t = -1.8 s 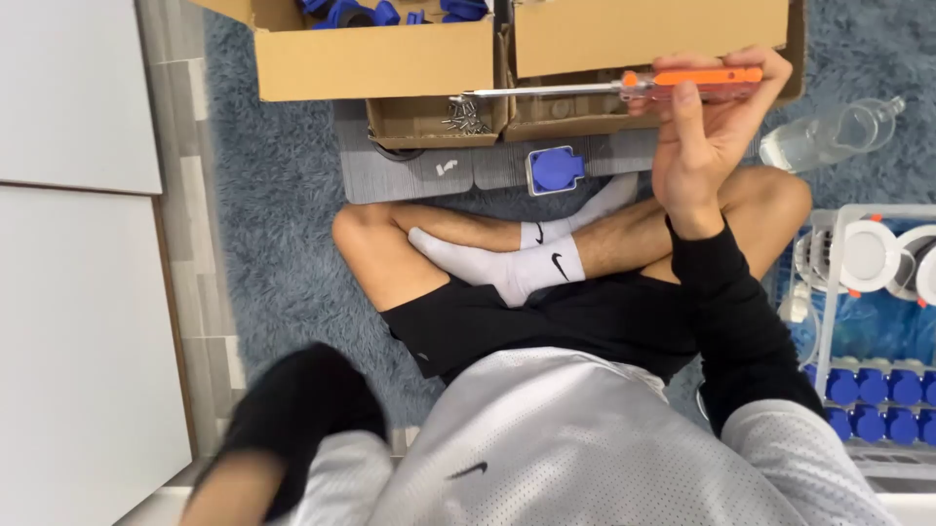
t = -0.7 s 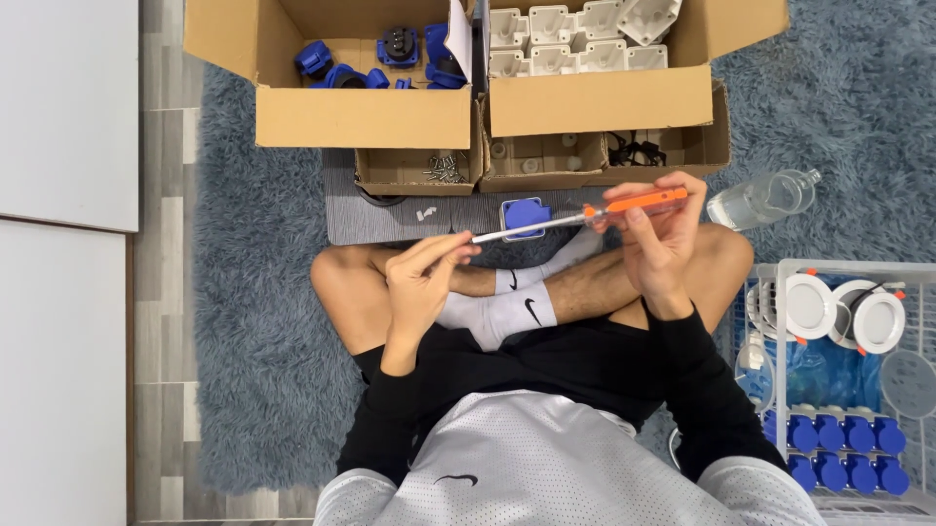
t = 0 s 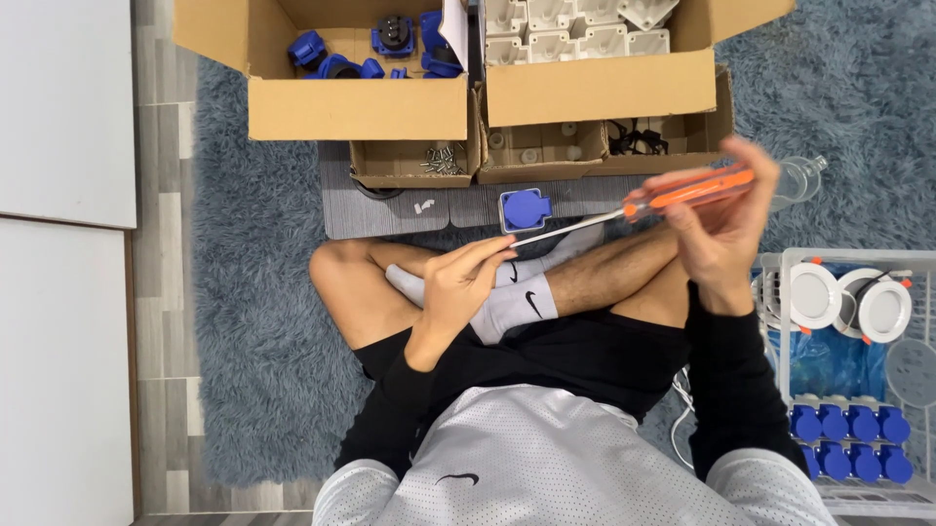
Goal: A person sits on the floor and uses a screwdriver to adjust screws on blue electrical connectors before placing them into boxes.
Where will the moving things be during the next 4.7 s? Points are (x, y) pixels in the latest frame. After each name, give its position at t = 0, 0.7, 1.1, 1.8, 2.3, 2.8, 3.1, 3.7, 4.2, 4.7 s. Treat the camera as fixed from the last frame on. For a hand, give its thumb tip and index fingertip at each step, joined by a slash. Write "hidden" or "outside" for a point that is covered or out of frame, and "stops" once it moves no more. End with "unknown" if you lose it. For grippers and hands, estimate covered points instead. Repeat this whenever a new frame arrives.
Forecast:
orange-handled screwdriver: (632, 210) (610, 135) (588, 138) (582, 139) (579, 143) (579, 150) stops
small metal screw: (510, 245) (535, 184) (531, 188) hidden hidden hidden hidden hidden hidden hidden
left hand: (506, 252)/(511, 238) (542, 226)/(525, 195) (541, 226)/(528, 197) (544, 232)/(528, 207) stops
right hand: (664, 206)/(729, 146) (624, 133)/(694, 63) (600, 137)/(643, 61) (553, 131)/(615, 54) (596, 149)/(596, 69) (586, 148)/(584, 68) (593, 161)/(581, 78) (577, 151)/(565, 69) (546, 140)/(572, 83) (607, 161)/(574, 61)

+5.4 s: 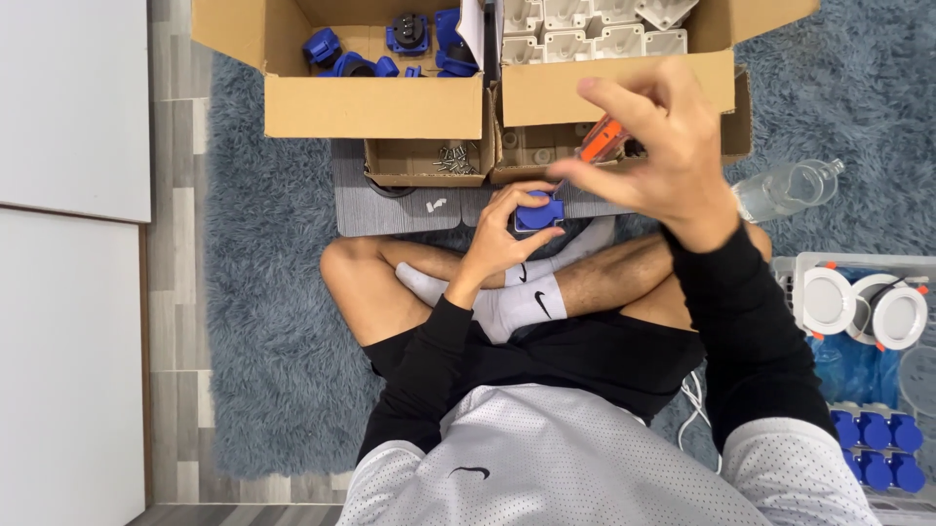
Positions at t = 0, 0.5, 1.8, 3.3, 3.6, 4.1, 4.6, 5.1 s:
orange-handled screwdriver: (585, 155) (590, 158) (517, 152) (543, 144) (568, 144) (572, 148) (583, 148) (598, 158)
small metal screw: hidden hidden hidden (449, 157) (435, 161) (439, 163) (444, 165) (451, 176)
left hand: (560, 236)/(545, 210) (561, 236)/(545, 209) (564, 227)/(549, 201) (440, 162)/(422, 136) (444, 160)/(434, 140) (445, 165)/(449, 148) (443, 170)/(446, 159) (443, 177)/(446, 173)
right hand: (563, 152)/(584, 89) (579, 164)/(590, 105) (528, 160)/(569, 129) (570, 138)/(610, 111) (619, 134)/(665, 110) (624, 136)/(668, 112) (641, 136)/(683, 115) (661, 147)/(701, 125)

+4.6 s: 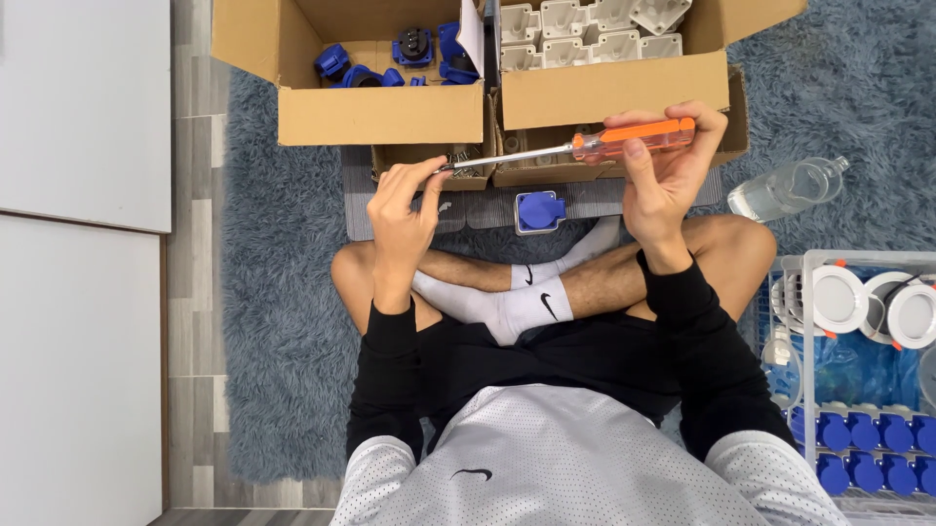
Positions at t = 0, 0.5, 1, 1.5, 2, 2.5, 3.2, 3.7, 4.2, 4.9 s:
orange-handled screwdriver: (581, 148) (596, 156) (603, 166) (652, 169) (649, 180) (634, 191) (613, 195) (599, 195) (611, 189) (597, 195)
small metal screw: (446, 167) (453, 177) (461, 188) (518, 214) (557, 212) (557, 217) hidden hidden hidden hidden
left hand: (445, 172)/(447, 161) (445, 178)/(447, 174) (454, 193)/(452, 187) (516, 229)/(512, 209) (556, 235)/(547, 195) (554, 232)/(543, 201) stops
right hand: (636, 134)/(677, 113) (656, 145)/(695, 123) (663, 154)/(704, 130) (697, 157)/(792, 91) (678, 173)/(759, 115) (660, 190)/(725, 132) (606, 189)/(659, 131) (628, 208)/(624, 137) (567, 182)/(634, 130) (572, 194)/(597, 144)

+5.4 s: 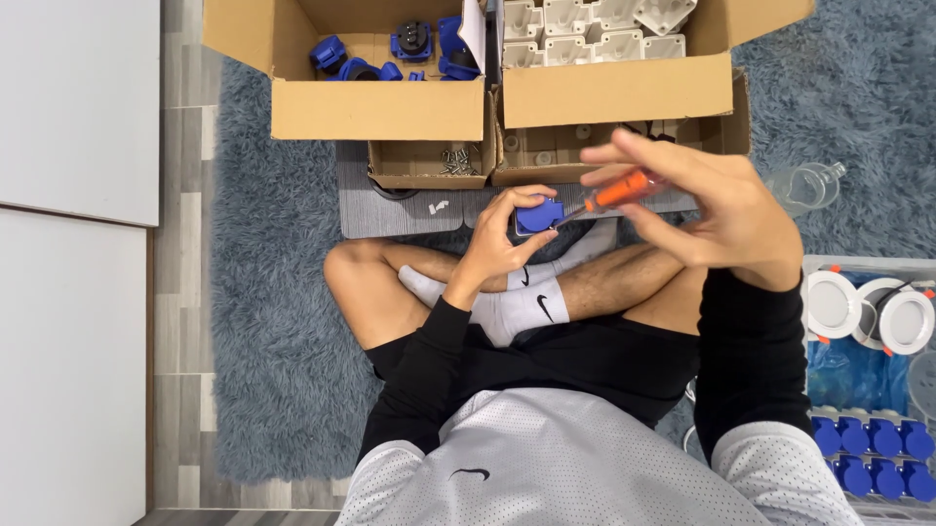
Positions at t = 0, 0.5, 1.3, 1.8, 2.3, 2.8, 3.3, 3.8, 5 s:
orange-handled screwdriver: (598, 200) (608, 199) (610, 200) (593, 211) (596, 214) (589, 215) (584, 221) (777, 271) (655, 206)
left hand: (559, 235)/(543, 206) (560, 237)/(543, 207) (556, 239)/(540, 209) (554, 239)/(539, 209) (558, 241)/(543, 210) (555, 241)/(544, 208) (551, 237)/(543, 204) (446, 258)/(437, 251) (469, 281)/(452, 303)
right hand: (618, 202)/(608, 137) (568, 188)/(613, 138) (564, 197)/(617, 149) (611, 233)/(597, 165) (608, 219)/(590, 171) (577, 227)/(588, 183) (565, 233)/(598, 188) (809, 254)/(924, 231) (704, 221)/(746, 196)

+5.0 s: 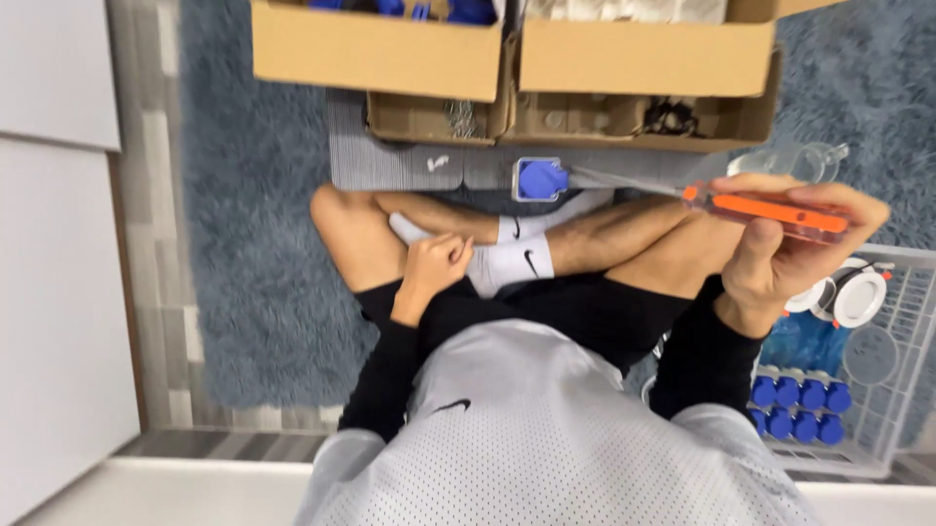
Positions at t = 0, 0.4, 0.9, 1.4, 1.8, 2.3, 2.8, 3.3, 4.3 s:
orange-handled screwdriver: (699, 196) (563, 167) (528, 136) (598, 141) (616, 168) (617, 181) (615, 187) (614, 195) (487, 167)
small metal screw: hidden hidden hidden (465, 119) (480, 152) (480, 174) (474, 183) (499, 209) hidden
left hand: (466, 241)/(446, 263) (476, 246)/(460, 266) (488, 241)/(466, 259) (450, 177)/(432, 162) (476, 156)/(477, 138) (474, 180)/(474, 168) (464, 184)/(460, 176) (522, 212)/(514, 196) (484, 178)/(442, 136)
right hand: (756, 223)/(806, 197) (609, 185)/(656, 167) (540, 158)/(570, 139) (659, 154)/(684, 141) (690, 175)/(709, 161) (690, 184)/(701, 172) (685, 190)/(699, 177) (664, 190)/(693, 158) (537, 206)/(559, 171)

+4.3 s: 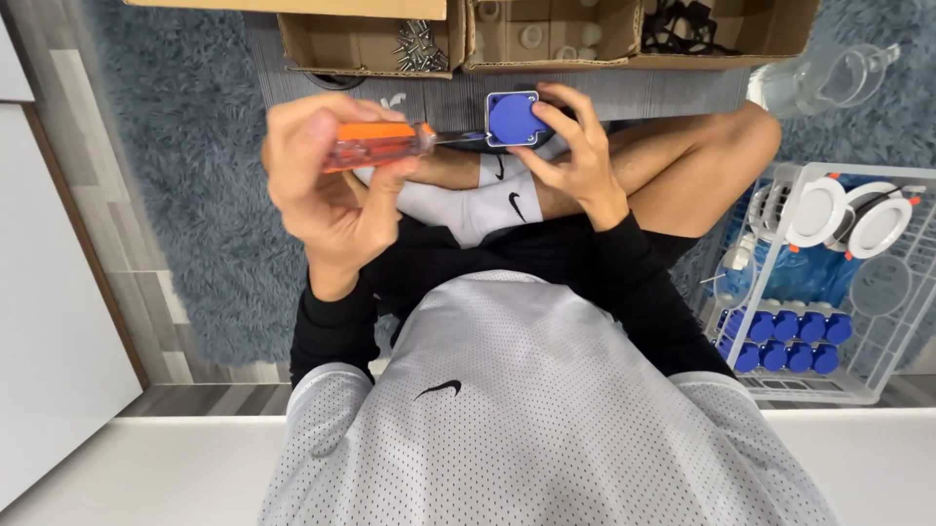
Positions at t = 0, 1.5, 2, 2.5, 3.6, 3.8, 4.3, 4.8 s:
orange-handled screwdriver: (414, 140) (522, 160) (517, 162) (519, 167) (527, 175) stops
left hand: (419, 147)/(331, 114) (542, 196)/(554, 145) (540, 196)/(555, 138) (545, 199)/(565, 144) (531, 166)/(582, 146) (556, 201)/(581, 151) (551, 197)/(569, 152) (549, 188)/(571, 148)

